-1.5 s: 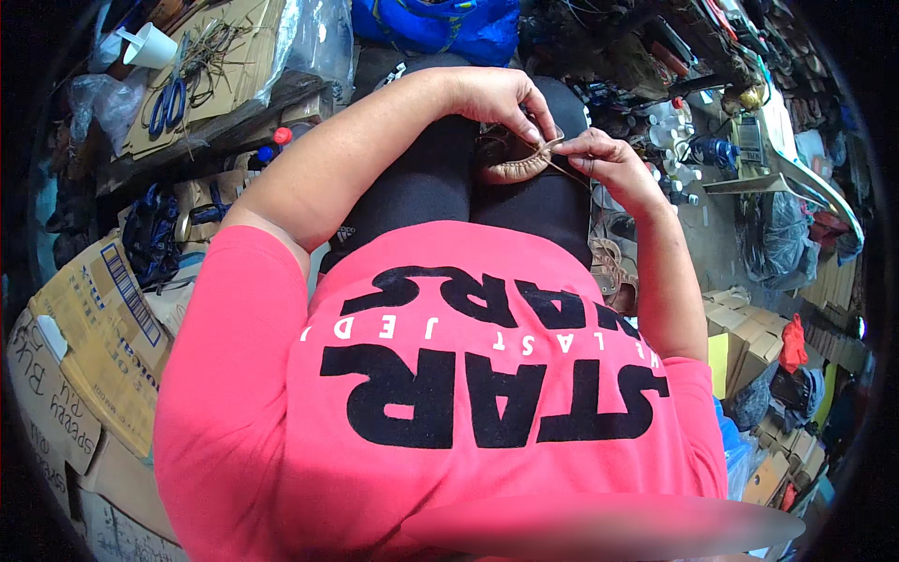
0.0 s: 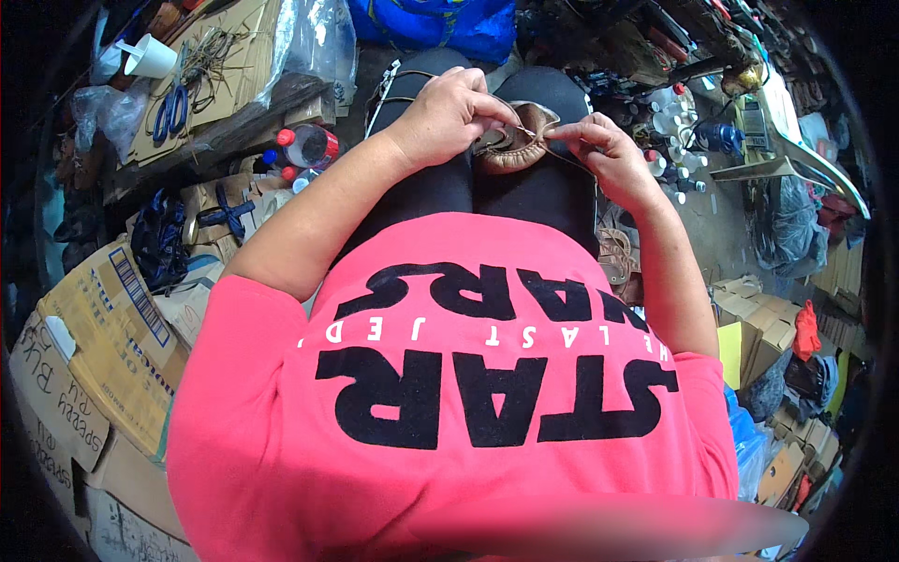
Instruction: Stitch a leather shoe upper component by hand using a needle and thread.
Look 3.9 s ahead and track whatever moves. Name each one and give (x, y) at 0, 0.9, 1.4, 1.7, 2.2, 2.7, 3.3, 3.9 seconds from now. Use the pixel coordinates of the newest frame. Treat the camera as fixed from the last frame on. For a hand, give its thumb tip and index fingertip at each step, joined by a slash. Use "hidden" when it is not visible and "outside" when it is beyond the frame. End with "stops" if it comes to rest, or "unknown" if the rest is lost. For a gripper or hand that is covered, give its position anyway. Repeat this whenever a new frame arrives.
tan stitching thread: (565, 159) (569, 162) (564, 158) (404, 99) (418, 98) (568, 148) (511, 131) (423, 56)
left hand: (493, 122)/(513, 119) (515, 133)/(527, 127) (504, 127)/(518, 123) (506, 129)/(521, 123) (524, 138)/(519, 130) (520, 130)/(523, 123) (474, 126)/(478, 124) (523, 126)/(518, 165)
right hand: (586, 159)/(552, 135) (567, 153)/(546, 133) (564, 153)/(549, 131) (566, 160)/(553, 137) (549, 142)/(552, 139) (597, 162)/(598, 164) (567, 147)/(559, 142) (540, 92)/(520, 113)

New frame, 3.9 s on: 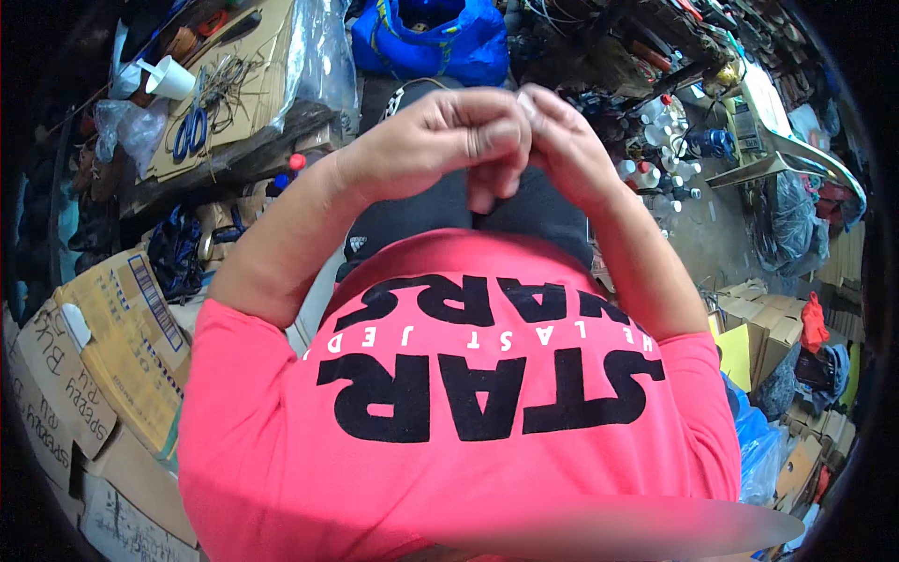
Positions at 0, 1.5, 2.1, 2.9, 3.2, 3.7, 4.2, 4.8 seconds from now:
tan stitching thread: (419, 81) (553, 156) (532, 150) (548, 171) (528, 154) (553, 139) (542, 159) (433, 114)
metal sewing needle: hidden (550, 138) (533, 146) hidden hidden hidden hidden hidden
left hand: (502, 133)/(502, 169) (509, 135)/(521, 111) (521, 146)/(524, 142) (515, 157)/(532, 153) (518, 152)/(529, 140) (467, 61)/(490, 78) (434, 71)/(440, 78) (507, 190)/(505, 166)
right hand: (522, 107)/(507, 128) (575, 147)/(565, 133) (546, 157)/(540, 147) (562, 156)/(542, 155) (543, 156)/(537, 153) (615, 102)/(588, 98) (605, 164)/(592, 162) (523, 147)/(537, 155)

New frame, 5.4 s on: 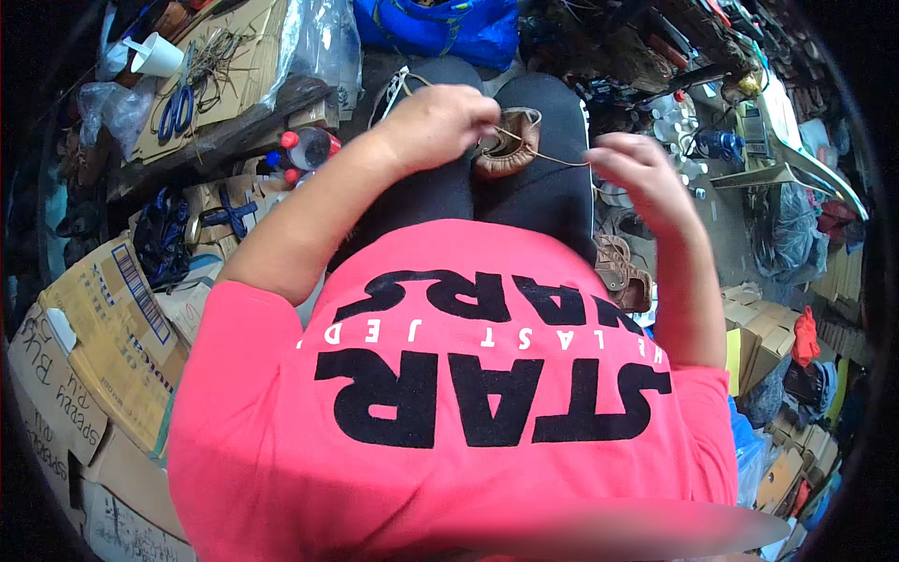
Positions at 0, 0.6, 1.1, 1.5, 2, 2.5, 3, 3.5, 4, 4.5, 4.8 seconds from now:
tan stitching thread: (555, 160) (560, 134) (559, 151) (561, 159) (545, 150) (543, 144) (544, 147) (547, 148) (567, 165) (518, 124) (495, 102)
metal sewing needle: hidden hidden hidden (574, 148) (541, 141) (547, 137) (546, 140) (549, 141) (553, 139) hidden hidden
left hand: (484, 132)/(482, 123) (455, 29)/(480, 63) (383, 68)/(395, 61) (527, 120)/(536, 108) (528, 130)/(542, 128) (536, 133)/(548, 133) (531, 135)/(549, 136) (540, 135)/(553, 137) (538, 139)/(551, 137) (479, 91)/(518, 84) (488, 138)/(494, 132)
right hand: (591, 152)/(599, 175) (631, 104)/(604, 107) (623, 172)/(610, 159) (591, 167)/(586, 152) (562, 156)/(555, 142) (564, 152)/(561, 140) (565, 161)/(560, 148) (568, 159)/(565, 149) (568, 156)/(556, 142) (561, 163)/(550, 145) (555, 174)/(543, 147)

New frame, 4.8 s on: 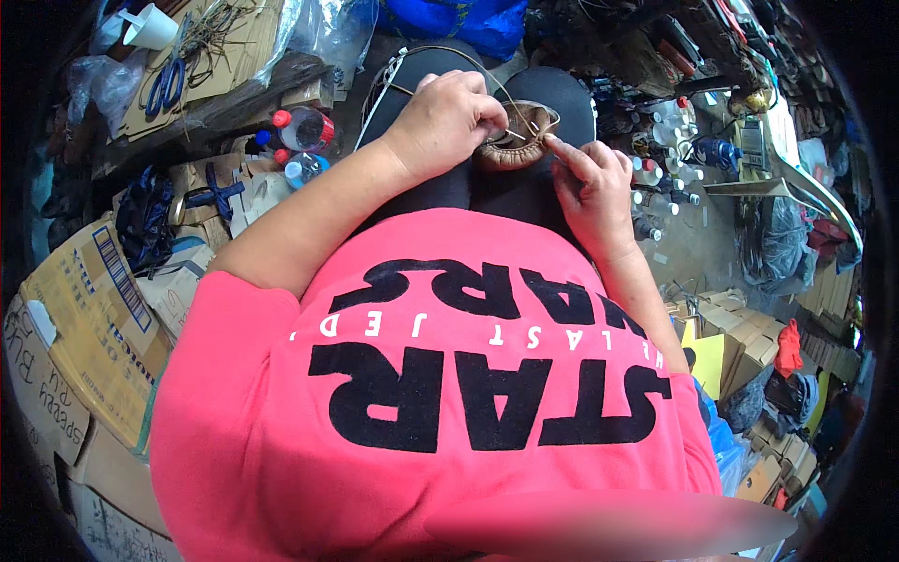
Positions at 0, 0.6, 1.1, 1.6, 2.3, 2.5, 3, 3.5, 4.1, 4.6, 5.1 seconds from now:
tan stitching thread: (503, 93) (559, 157) (564, 161) (565, 161) (417, 87) (559, 156) (573, 150) (473, 60) (545, 140) (552, 140) (551, 144)
metal sewing needle: hidden (534, 130) (536, 134) (542, 135) (550, 137) (553, 138) hidden hidden hidden hidden hidden
left hand: (493, 129)/(499, 123) (504, 122)/(517, 116) (505, 127)/(520, 122) (514, 136)/(523, 129) (528, 143)/(530, 130) (509, 129)/(507, 118) (527, 134)/(527, 129) (518, 132)/(518, 126) (462, 39)/(474, 51) (137, 95)/(132, 94) (468, 136)/(481, 105)
right hand: (558, 171)/(549, 143) (574, 157)/(558, 137) (574, 153)/(556, 137) (568, 157)/(553, 136) (547, 148)/(547, 139) (563, 144)/(568, 144) (608, 148)/(611, 151) (560, 145)/(560, 139) (649, 84)/(626, 84) (711, 238)/(715, 231) (572, 164)/(566, 153)

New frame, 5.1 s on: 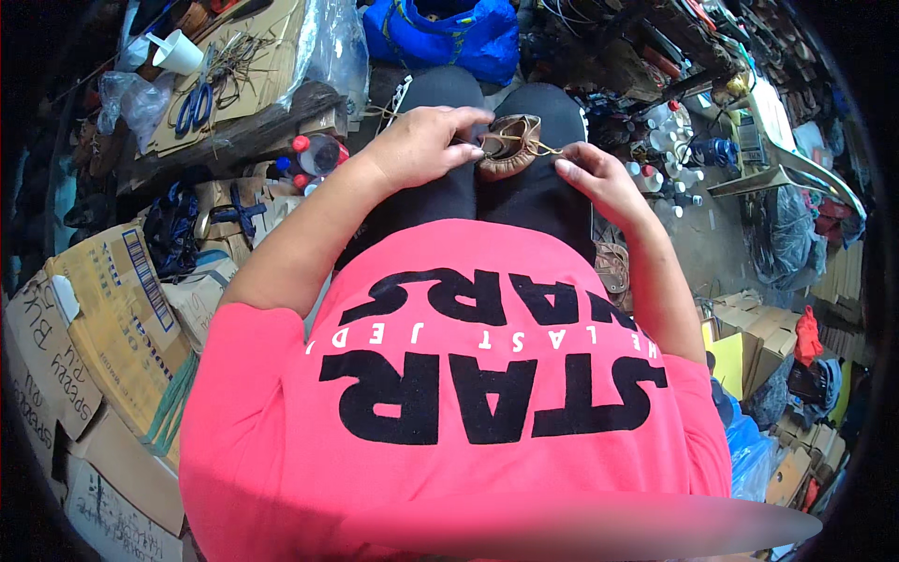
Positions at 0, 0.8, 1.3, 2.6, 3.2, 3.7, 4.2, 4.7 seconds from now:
tan stitching thread: (545, 149) (562, 154) (541, 147) (553, 166) (555, 145) (554, 151) (552, 147) (498, 119)
left hand: (469, 146)/(478, 119) (525, 140)/(524, 128) (528, 144)/(536, 141) (499, 140)/(505, 117) (427, 33)/(446, 64) (412, 45)/(408, 73) (482, 165)/(489, 139) (504, 188)/(501, 167)
right hand: (566, 166)/(561, 158) (565, 141)/(559, 132) (554, 161)/(550, 148) (558, 142)/(550, 154) (633, 120)/(626, 142) (637, 150)/(627, 170) (555, 120)/(550, 105) (543, 126)/(552, 135)

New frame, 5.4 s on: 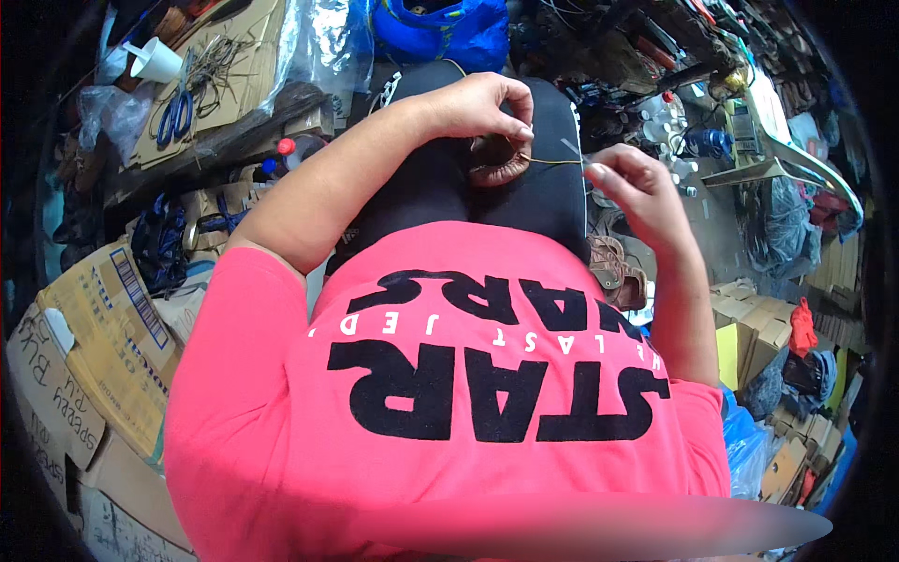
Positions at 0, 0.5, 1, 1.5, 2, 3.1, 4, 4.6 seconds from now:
tan stitching thread: (553, 162) (539, 159) (534, 155) (528, 153) (490, 140) (517, 148) (402, 111) (526, 153)
metal sewing needle: (570, 148) (535, 152) (532, 148) hidden hidden hidden hidden hidden
left hand: (524, 135)/(526, 127) (515, 140)/(532, 140) (521, 143)/(536, 141) (518, 142)/(525, 134) (435, 126)/(467, 118) (487, 140)/(506, 139) (498, 146)/(506, 133) (485, 144)/(488, 138)
right hand: (587, 171)/(584, 173) (560, 165)/(549, 152) (557, 161)/(548, 150) (541, 163)/(542, 152) (551, 182)/(533, 155) (559, 166)/(538, 149) (540, 162)/(533, 145) (544, 167)/(547, 158)

